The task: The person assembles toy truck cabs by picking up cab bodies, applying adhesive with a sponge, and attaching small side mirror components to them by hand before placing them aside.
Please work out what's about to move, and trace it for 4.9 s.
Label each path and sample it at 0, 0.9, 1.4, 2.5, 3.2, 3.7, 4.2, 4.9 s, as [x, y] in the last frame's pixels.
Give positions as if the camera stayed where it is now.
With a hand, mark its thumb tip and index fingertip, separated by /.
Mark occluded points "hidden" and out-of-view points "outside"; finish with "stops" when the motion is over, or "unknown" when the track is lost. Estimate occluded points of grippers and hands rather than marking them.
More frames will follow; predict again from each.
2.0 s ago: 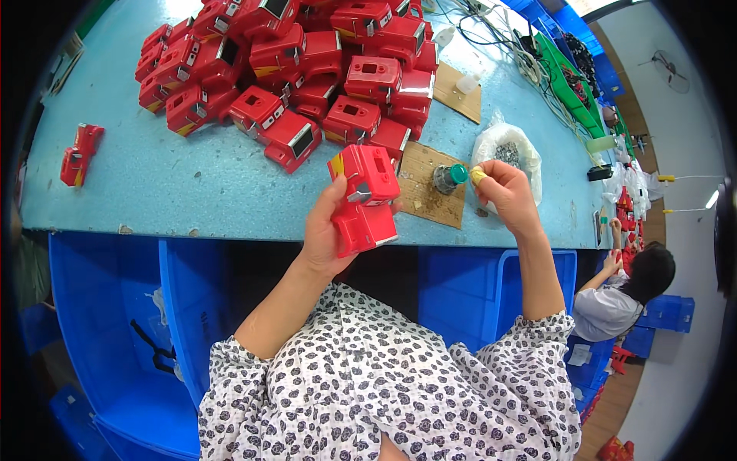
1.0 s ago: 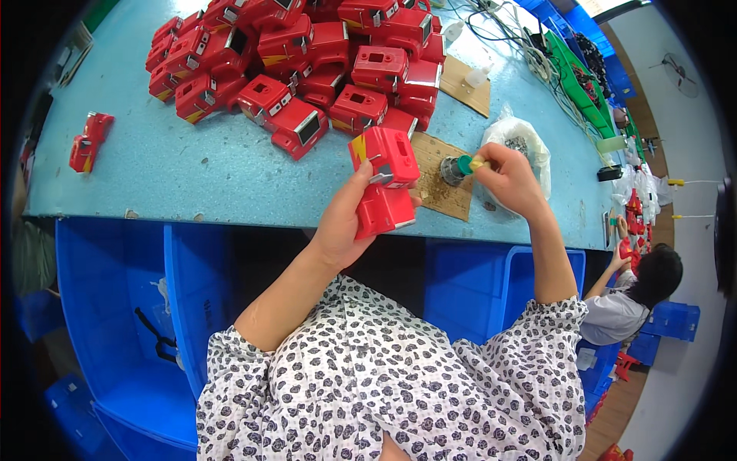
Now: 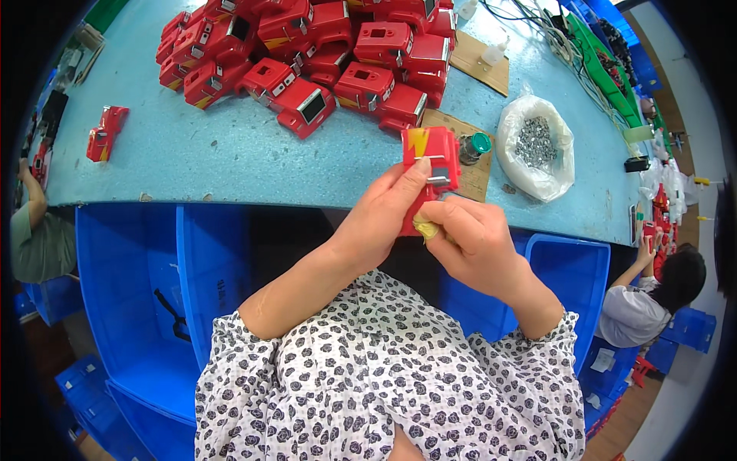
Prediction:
red toy truck cab: [428, 175] [422, 193] [422, 196] [418, 194] [420, 192] [416, 189] [405, 182] [398, 183]
left hand: [418, 159]/[440, 166] [403, 163]/[444, 174] [402, 169]/[441, 177] [396, 168]/[436, 176] [398, 165]/[438, 174] [391, 164]/[433, 171] [371, 165]/[425, 173] [365, 167]/[418, 171]
right hand: [427, 238]/[423, 221] [552, 154]/[554, 146] [542, 155]/[540, 153] [499, 192]/[496, 187] [488, 187]/[483, 186] [485, 192]/[476, 186] [453, 198]/[444, 204] [450, 200]/[444, 199]

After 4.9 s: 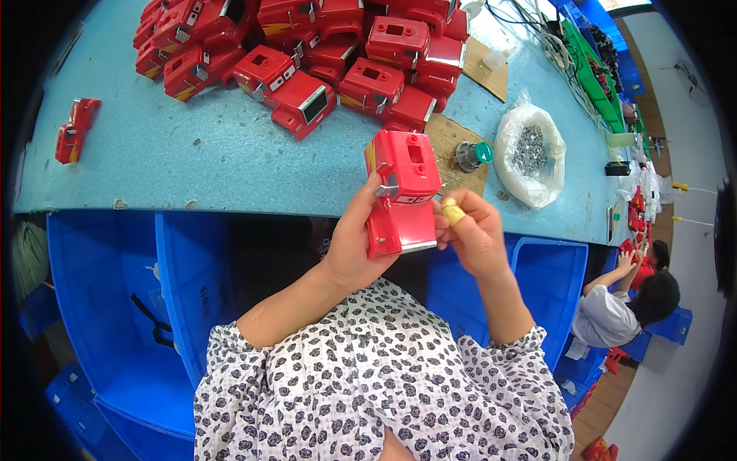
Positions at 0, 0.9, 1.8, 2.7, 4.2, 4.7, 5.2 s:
red toy truck cab: [402, 192] [404, 198] [411, 210] [404, 209] [392, 196] [403, 193] [92, 151]
left hand: [367, 174]/[422, 180] [371, 175]/[423, 179] [379, 186]/[422, 183] [377, 182]/[421, 186] [362, 176]/[406, 179] [356, 156]/[400, 148] [91, 158]/[76, 164]
right hand: [450, 208]/[443, 207] [497, 159]/[500, 159] [453, 252]/[451, 247] [451, 242]/[447, 224] [446, 216]/[441, 204] [460, 241]/[442, 239] [538, 144]/[532, 130]

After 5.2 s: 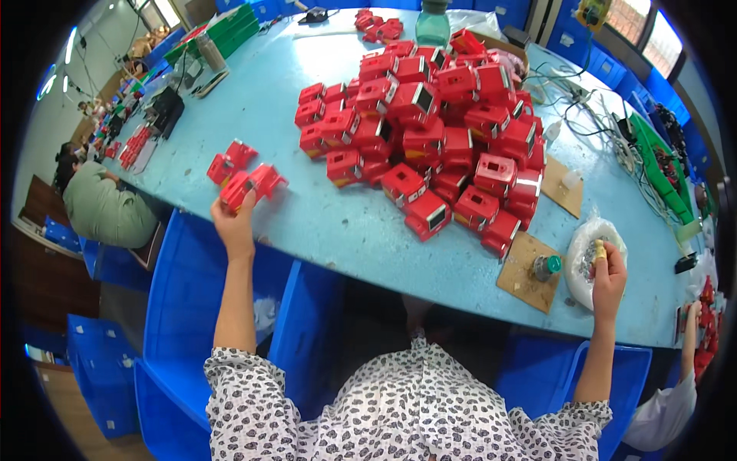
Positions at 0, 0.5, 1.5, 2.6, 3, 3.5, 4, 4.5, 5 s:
red toy truck cab: [251, 188] [250, 171] stops
red toy truck cab: [395, 100] [395, 100] [345, 225] [459, 286] [468, 293] [465, 298] [500, 291] [515, 300] [499, 296]
left hand: [249, 192]/[231, 189] [360, 138]/[342, 100] [329, 246]/[332, 196] [437, 248]/[463, 251] [440, 264]/[475, 263] [443, 268]/[479, 271] [489, 276]/[511, 281] [512, 290]/[527, 287] [490, 281]/[512, 288]
right hand: [600, 254]/[596, 243] [591, 269]/[592, 264] [599, 265]/[595, 261] [596, 268]/[590, 264] [565, 271]/[565, 273] [563, 267]/[566, 269] [566, 288]/[565, 283] [505, 345]/[505, 335] [494, 335]/[496, 318]

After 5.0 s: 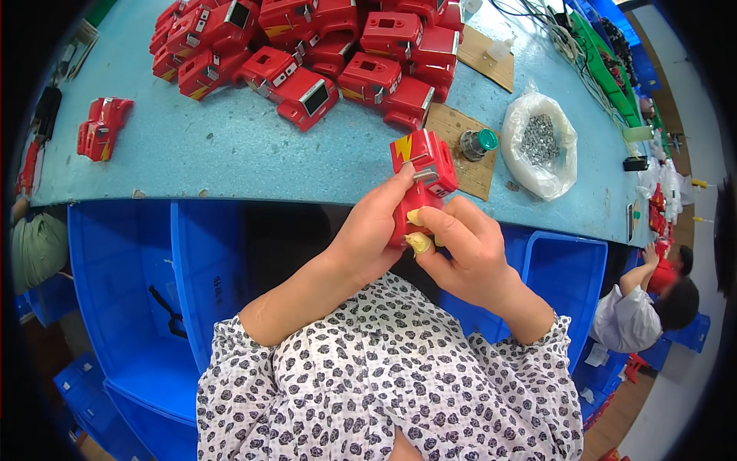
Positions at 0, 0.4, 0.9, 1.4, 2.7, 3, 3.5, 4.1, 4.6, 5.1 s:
red toy truck cab: [420, 184] [416, 192] [426, 198] [427, 202] [426, 203] [422, 197] [415, 188] [417, 191] [419, 182] [417, 184]
left hand: [404, 166]/[436, 172] [396, 165]/[432, 169] [408, 167]/[443, 179] [408, 174]/[445, 186] [406, 179]/[447, 190] [398, 172]/[446, 183] [385, 169]/[436, 174] [389, 169]/[441, 176] [390, 162]/[442, 169] [382, 165]/[436, 172]
right hand: [423, 238]/[420, 215] [442, 228]/[439, 189] [539, 154]/[541, 150] [543, 152]/[540, 150] [532, 162]/[523, 155] [498, 183]/[489, 175] [478, 190]/[468, 188] [493, 180]/[487, 174] [470, 198]/[461, 194] [458, 207]/[450, 207]

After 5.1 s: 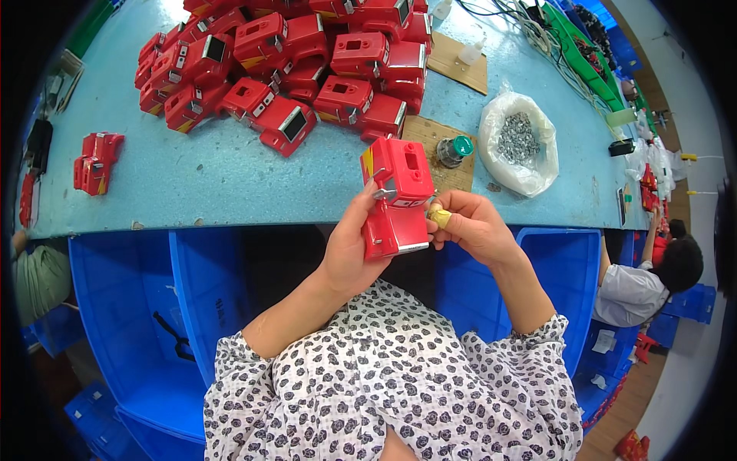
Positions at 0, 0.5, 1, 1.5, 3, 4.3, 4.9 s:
red toy truck cab: [396, 197] [395, 198] [385, 198] [391, 202] [381, 205] [376, 210] [370, 199]
left hand: [361, 183]/[413, 184] [365, 184]/[410, 182] [354, 181]/[399, 175] [359, 185]/[407, 185] [349, 187]/[389, 182] [346, 192]/[384, 187] [345, 184]/[379, 178]
right hand: [439, 215]/[431, 216] [463, 193]/[459, 193] [481, 150]/[487, 148] [478, 151]/[484, 152] [418, 236]/[412, 233] [416, 230]/[413, 221] [411, 218]/[409, 207]

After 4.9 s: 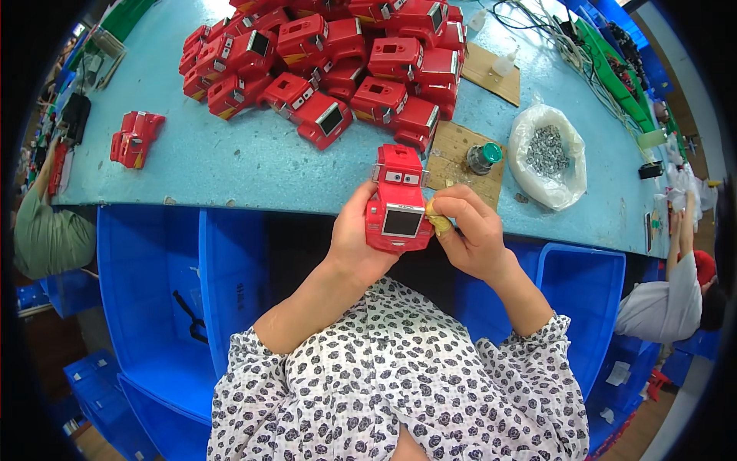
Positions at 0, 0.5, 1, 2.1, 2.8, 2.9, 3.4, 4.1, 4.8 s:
red toy truck cab: [398, 198] [391, 196] [422, 163] [147, 135] stops
red toy truck cab: [235, 55] [235, 55] [235, 55] [235, 55] [230, 55] [214, 50] [313, 176] [374, 171] [341, 210]
left hand: [375, 181]/[409, 178] [366, 183]/[402, 178] [383, 138]/[422, 136] [209, 80]/[202, 47] [218, 76]/[211, 39] [201, 75]/[187, 41] [286, 205]/[286, 152] [358, 201]/[354, 134] [292, 176]/[336, 158]
right hand: [437, 219]/[435, 207] [434, 214]/[433, 205] [473, 200]/[447, 184] [553, 156]/[552, 157] [549, 155]/[549, 147] [550, 156]/[551, 148] [556, 153]/[553, 147] [541, 164]/[533, 160] [503, 158]/[508, 161]

